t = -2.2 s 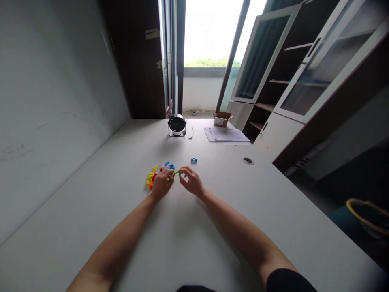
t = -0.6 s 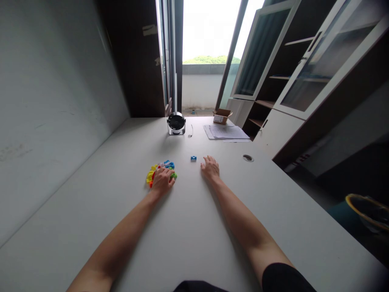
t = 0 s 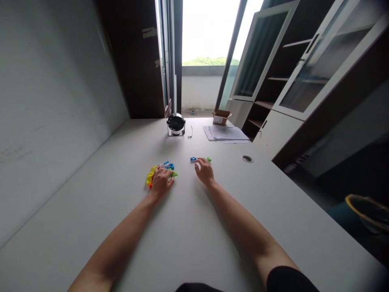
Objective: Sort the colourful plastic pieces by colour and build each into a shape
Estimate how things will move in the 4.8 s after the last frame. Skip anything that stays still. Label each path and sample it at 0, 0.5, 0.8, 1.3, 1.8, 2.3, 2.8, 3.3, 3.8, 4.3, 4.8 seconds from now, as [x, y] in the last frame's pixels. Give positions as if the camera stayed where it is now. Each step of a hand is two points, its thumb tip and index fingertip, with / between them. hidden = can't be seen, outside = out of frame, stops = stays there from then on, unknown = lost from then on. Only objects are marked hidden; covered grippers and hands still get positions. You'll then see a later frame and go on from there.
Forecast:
right hand: [197, 165]/[194, 162] [181, 178]/[177, 173] [181, 176]/[178, 174] [180, 176]/[177, 171] [180, 178]/[178, 173] [179, 176]/[180, 175] [181, 174]/[182, 179] [183, 173]/[181, 172] [181, 177]/[179, 172] [181, 177]/[181, 176] [180, 175]/[182, 175]

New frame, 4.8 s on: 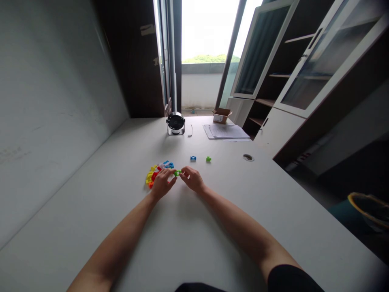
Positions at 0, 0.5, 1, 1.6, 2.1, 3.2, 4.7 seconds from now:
green plastic piece: [177, 174] [177, 171] [179, 172] [179, 172] [178, 174] [178, 173] [215, 160]
right hand: [180, 174]/[182, 174] [181, 174]/[180, 169] [179, 177]/[180, 170] [181, 174]/[178, 170] [182, 175]/[179, 171] [181, 173]/[181, 172] [219, 161]/[216, 161]

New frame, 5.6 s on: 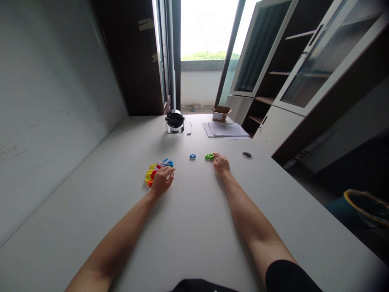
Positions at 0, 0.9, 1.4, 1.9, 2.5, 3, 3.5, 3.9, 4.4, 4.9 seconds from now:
left hand: [172, 173]/[176, 170] [168, 173]/[169, 173] [168, 174]/[170, 172] [165, 174]/[168, 171] [168, 173]/[172, 169] [172, 173]/[175, 170] [173, 174]/[175, 168] [174, 173]/[175, 169] [174, 174]/[175, 171] [174, 174]/[175, 167]
right hand: [215, 159]/[213, 155] [197, 158]/[193, 159] [176, 180]/[171, 172] [176, 180]/[170, 172] [178, 176]/[176, 174] stops

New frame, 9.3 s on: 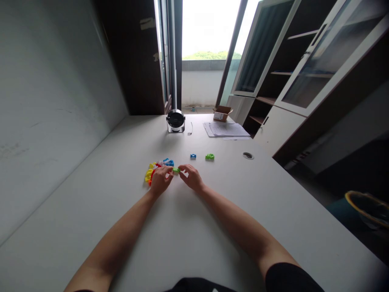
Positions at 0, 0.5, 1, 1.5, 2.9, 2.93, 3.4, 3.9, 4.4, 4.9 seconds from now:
green plastic piece: [176, 170] [176, 170] [176, 170] [176, 170] [176, 170] [176, 170] [176, 170] [200, 152] [208, 153] [209, 155]
right hand: [180, 172]/[178, 170] [180, 172]/[179, 171] [180, 172]/[179, 171] [180, 172]/[179, 171] [180, 172]/[178, 171] [180, 172]/[178, 171] [180, 172]/[178, 171] [203, 152]/[202, 151] [210, 154]/[209, 152] [211, 155]/[210, 154]

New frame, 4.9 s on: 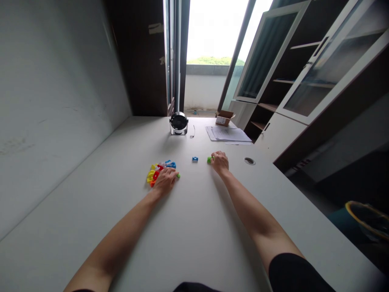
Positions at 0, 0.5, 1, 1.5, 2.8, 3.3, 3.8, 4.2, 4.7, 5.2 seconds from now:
right hand: [213, 159]/[212, 157] [203, 159]/[200, 157] [182, 179]/[179, 175] [183, 177]/[181, 176] [182, 176]/[181, 175] [182, 175]/[182, 176] [183, 176]/[182, 174] [183, 175]/[182, 175] [183, 175]/[183, 177] [183, 176]/[181, 172]

